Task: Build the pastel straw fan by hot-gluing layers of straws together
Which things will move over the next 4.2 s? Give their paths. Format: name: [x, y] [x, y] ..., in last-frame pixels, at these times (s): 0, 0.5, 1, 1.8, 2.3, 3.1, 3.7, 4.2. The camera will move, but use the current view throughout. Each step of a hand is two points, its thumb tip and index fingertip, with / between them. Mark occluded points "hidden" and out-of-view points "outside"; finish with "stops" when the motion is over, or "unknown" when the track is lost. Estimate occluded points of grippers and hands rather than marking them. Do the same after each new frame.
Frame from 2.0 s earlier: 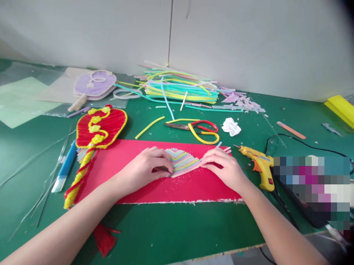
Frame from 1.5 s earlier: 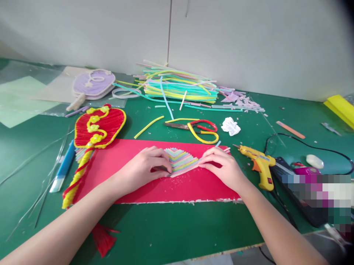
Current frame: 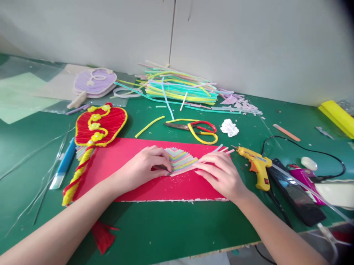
yellow hot glue gun: [258, 164] [258, 164] [258, 163] [276, 161] [200, 160] [219, 152] [205, 152] [194, 147]
right hand: [200, 170]/[194, 167] [224, 158]/[219, 156] [256, 169]/[262, 177] [233, 173]/[236, 173] [190, 167]/[193, 167] [201, 163]/[204, 162] [190, 167]/[200, 163] [184, 159]/[194, 161]

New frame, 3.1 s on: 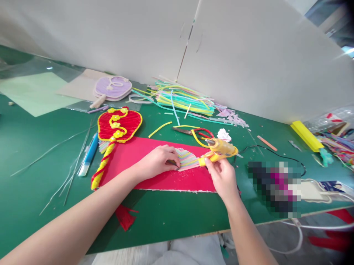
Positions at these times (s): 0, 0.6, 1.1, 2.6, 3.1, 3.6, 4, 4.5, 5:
yellow hot glue gun: [220, 149] [210, 150] [201, 146] [219, 143] [207, 144] [199, 144] [197, 147] [237, 145] [236, 140]
right hand: [206, 159]/[207, 160] [196, 163]/[203, 161] [191, 156]/[198, 160] [204, 154]/[209, 157] [200, 154]/[203, 157] [188, 155]/[193, 155] [185, 158]/[191, 157] [224, 154]/[229, 157] [238, 147]/[244, 146]

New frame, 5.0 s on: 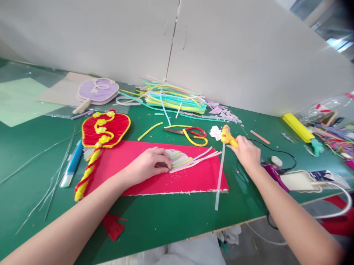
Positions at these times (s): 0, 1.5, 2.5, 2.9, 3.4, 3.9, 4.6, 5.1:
left hand: [169, 168]/[170, 171] [185, 163]/[186, 166] stops
right hand: [230, 144]/[236, 142] [195, 161]/[194, 162] [193, 162]/[194, 161] [196, 159]/[197, 160] [199, 157]/[200, 158] [199, 156]/[200, 158] [196, 158]/[199, 158] [193, 162]/[195, 163]

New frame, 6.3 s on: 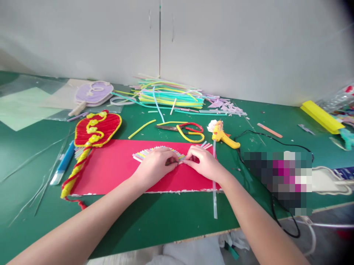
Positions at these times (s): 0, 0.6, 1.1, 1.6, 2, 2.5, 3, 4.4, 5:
left hand: [175, 162]/[177, 164] [174, 162]/[177, 164] [174, 162]/[176, 164] [175, 162]/[177, 164] [175, 162]/[177, 164] [175, 162]/[177, 163] [174, 162]/[177, 164] [166, 146]/[163, 148] [123, 128]/[126, 132]
right hand: [183, 161]/[189, 163] [185, 160]/[190, 162] [184, 161]/[192, 163] [185, 160]/[191, 162] [189, 155]/[190, 156] [188, 156]/[188, 158] [188, 157]/[190, 159] [187, 157]/[188, 158] [177, 162]/[178, 163]

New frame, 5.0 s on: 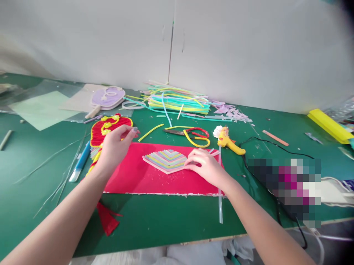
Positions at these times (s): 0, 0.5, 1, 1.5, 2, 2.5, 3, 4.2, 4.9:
pastel striped straw fan: [168, 160] [167, 160] [168, 161] [168, 161] [171, 164] [170, 135] [170, 143] [167, 145] [164, 143]
yellow hot glue gun: [227, 141] [227, 141] [227, 141] [227, 141] [227, 141] [227, 141] [227, 141] [223, 139] [233, 124]
left hand: [136, 131]/[138, 134] [140, 137]/[142, 141] [135, 137]/[133, 143] [158, 151]/[158, 148] [169, 163]/[166, 158] [168, 139]/[166, 135] [177, 145]/[175, 139] [166, 136]/[166, 137] [163, 134]/[165, 136]
right hand: [184, 165]/[185, 166] [188, 159]/[190, 163] [210, 130]/[211, 136] [209, 136]/[203, 134] [212, 136]/[207, 135] [220, 129]/[209, 132] [180, 151]/[180, 152] [227, 146]/[227, 138] [227, 129]/[220, 131]

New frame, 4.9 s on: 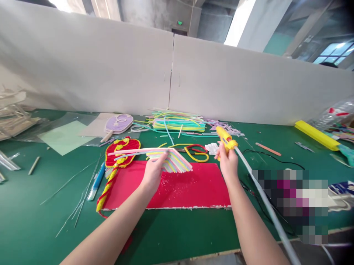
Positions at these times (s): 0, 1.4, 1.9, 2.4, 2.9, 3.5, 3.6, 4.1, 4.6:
yellow hot glue gun: [226, 140] [212, 146] [206, 150] [203, 153] [209, 153] [200, 155] [201, 155] [203, 154] [209, 152]
left hand: [170, 152]/[171, 154] [172, 154]/[172, 151] [171, 153]/[172, 151] [176, 157]/[177, 155] [171, 154]/[172, 151] [174, 156]/[175, 154] stops
right hand: [221, 144]/[217, 147] [211, 150]/[203, 157] [206, 154]/[198, 161] [204, 156]/[196, 164] [211, 156]/[203, 165] [190, 167]/[193, 164] [190, 166]/[194, 164] [191, 166]/[195, 165] [203, 159]/[201, 163]

